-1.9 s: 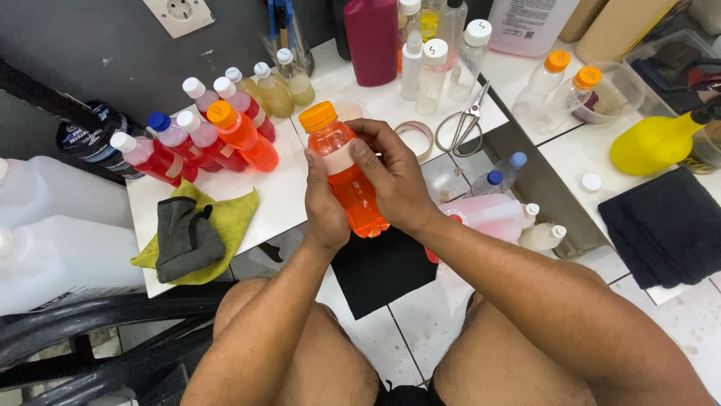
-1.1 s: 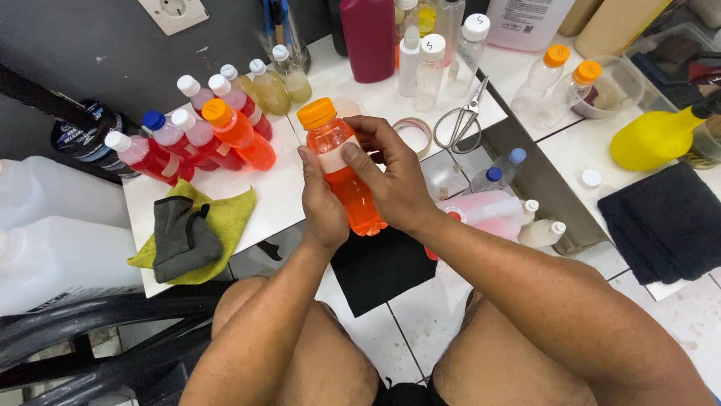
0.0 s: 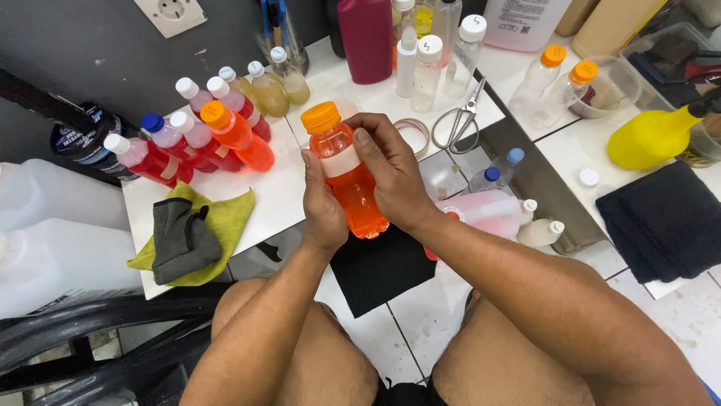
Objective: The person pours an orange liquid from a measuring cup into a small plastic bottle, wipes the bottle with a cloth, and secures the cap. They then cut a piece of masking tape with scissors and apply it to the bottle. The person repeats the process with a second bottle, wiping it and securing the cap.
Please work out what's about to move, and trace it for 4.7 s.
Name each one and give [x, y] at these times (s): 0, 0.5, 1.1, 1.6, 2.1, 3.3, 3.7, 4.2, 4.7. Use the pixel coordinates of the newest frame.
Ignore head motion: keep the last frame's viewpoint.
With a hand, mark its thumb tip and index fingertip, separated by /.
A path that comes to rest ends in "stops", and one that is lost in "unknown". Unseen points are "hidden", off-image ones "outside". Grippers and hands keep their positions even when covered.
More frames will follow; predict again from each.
orange-capped bottle of orange liquid: [348, 173] [347, 173] [343, 169] [294, 177] [272, 178] [334, 183] [331, 186] stops
strip of masking tape: [340, 161] [340, 162] [332, 156] [295, 171] [273, 175] [330, 170] [328, 174] [328, 172] [319, 175]
left hand: [306, 152]/[350, 131] [307, 151]/[350, 128] [294, 153]/[348, 125] [326, 182]/[296, 156] [302, 184]/[272, 161] [319, 163]/[330, 137] [317, 162]/[328, 137] [323, 161]/[329, 139] [374, 197]/[333, 149]
right hand: [364, 129]/[346, 124] [363, 129]/[344, 125] [367, 118]/[336, 124] [367, 156]/[354, 141] [362, 164]/[353, 148] [340, 168]/[344, 166] [338, 169]/[345, 171] [336, 166]/[342, 156] [334, 158]/[336, 153]

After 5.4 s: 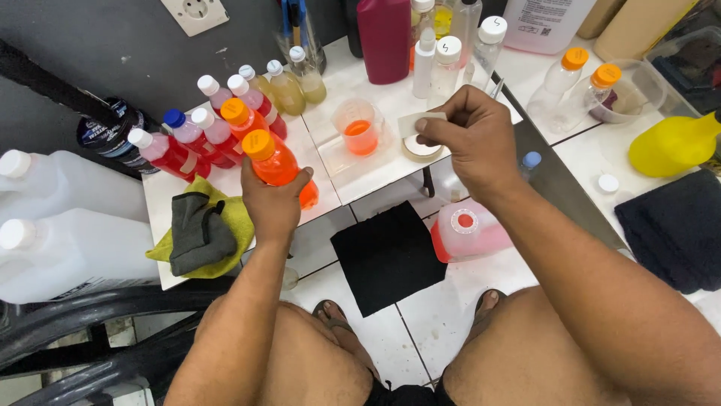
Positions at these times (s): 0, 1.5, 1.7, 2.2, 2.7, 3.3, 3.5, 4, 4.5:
orange-capped bottle of orange liquid: [281, 169] [239, 162] stops
strip of masking tape: [419, 123] [522, 119] [525, 118] [505, 122] [518, 121] stops
empty clear plastic bottle: [580, 103] [580, 103] [580, 103] [580, 103] [580, 103] [580, 103] [580, 103] [580, 103] [591, 114]
orange bottle cap: [606, 76] [606, 76] [606, 76] [606, 76] [606, 76] [606, 76] [606, 76] [606, 76] [625, 98]
left hand: [309, 176]/[269, 154] [344, 171]/[310, 161] [358, 159]/[328, 150] [379, 155]/[357, 148] [364, 153]/[358, 161] [424, 206]/[423, 209] [457, 197]/[446, 194] [495, 190]/[482, 186] [465, 181]/[451, 178]
right hand: [418, 126]/[437, 122] [532, 120]/[532, 113] [531, 119]/[535, 113] [516, 120]/[532, 117] [509, 117]/[511, 120] [488, 194]/[489, 196] [503, 193]/[505, 191] [588, 106]/[598, 63] [611, 113]/[612, 87]

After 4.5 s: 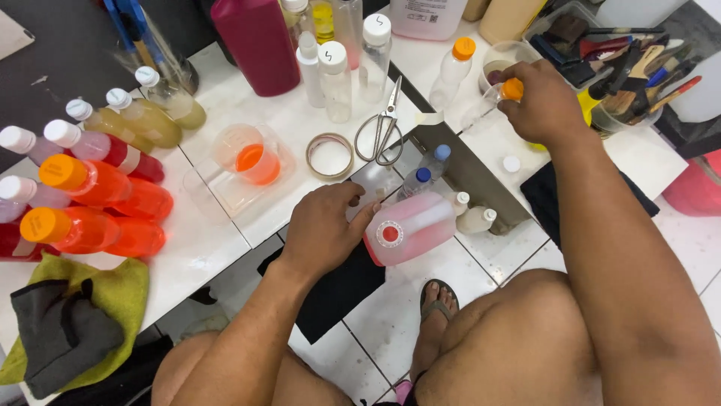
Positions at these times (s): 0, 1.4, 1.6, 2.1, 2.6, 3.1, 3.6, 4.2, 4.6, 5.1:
empty clear plastic bottle: [484, 107] [266, 327] [267, 332] [283, 320] [275, 329] [265, 347] [248, 348] [254, 307] [260, 344] [261, 295]
orange bottle cap: [511, 89] [299, 239] [306, 227] [277, 214] [277, 208] stops
dark grey cloth: [64, 333] [64, 333] [64, 333] [64, 333] [64, 333] [61, 333] [193, 313] [344, 267] [338, 293] [358, 314]
left hand: [377, 204]/[363, 199] [302, 308]/[292, 296] [300, 311]/[260, 302] [309, 310]/[289, 304] [296, 300]/[285, 295] [267, 310]/[263, 307] [285, 331]/[287, 330] [271, 336]/[271, 272] [283, 368]/[302, 307] [274, 295]/[285, 264]
right hand: [502, 105]/[498, 78] [312, 252]/[288, 235] [318, 243]/[297, 221] [284, 229]/[278, 208] [178, 282]/[183, 276] [43, 326]/[56, 300] [131, 311]/[148, 288] [325, 249]/[318, 242] [335, 329]/[311, 323] [329, 323]/[309, 302]

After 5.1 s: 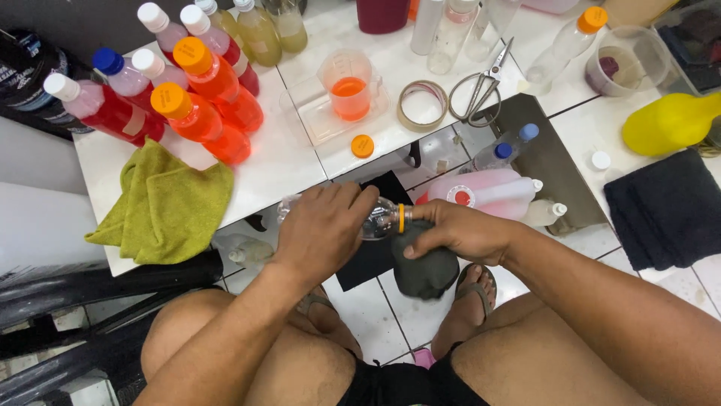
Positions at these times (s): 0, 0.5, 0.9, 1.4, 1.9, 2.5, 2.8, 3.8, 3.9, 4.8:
empty clear plastic bottle: [344, 217] [347, 225] [343, 255] [352, 251] [349, 207] [345, 224] [368, 228] [311, 241] [311, 238] [354, 252]
dark grey cloth: [424, 262] [416, 240] [407, 231] [407, 224] [410, 268] [446, 196] [379, 204] [367, 222] [362, 224] [186, 192]
left hand: [352, 221]/[372, 193] [374, 243]/[363, 211] [370, 281]/[378, 253] [384, 281]/[384, 241] [381, 210]/[376, 176] [292, 157]/[370, 190] [314, 154]/[371, 182] [305, 205]/[350, 186] [315, 196]/[339, 183] [358, 225]/[346, 208]
right hand: [403, 259]/[383, 237] [409, 247]/[392, 238] [404, 262]/[377, 254] [409, 254]/[384, 244] [398, 241]/[385, 202] [451, 183]/[450, 164] [381, 241]/[369, 230] [360, 233]/[363, 158] [359, 216]/[355, 167] [179, 213]/[141, 212]

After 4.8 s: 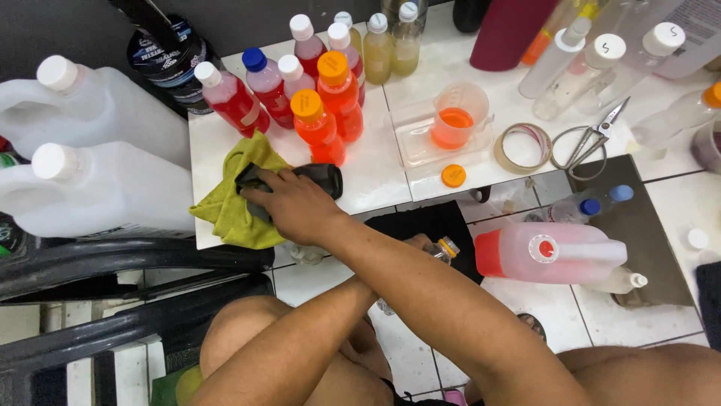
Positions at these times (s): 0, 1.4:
empty clear plastic bottle: [417, 274] [377, 148]
left hand: [429, 249]/[414, 228] [401, 167]/[354, 107]
right hand: [277, 203]/[244, 195] [493, 124]/[492, 104]

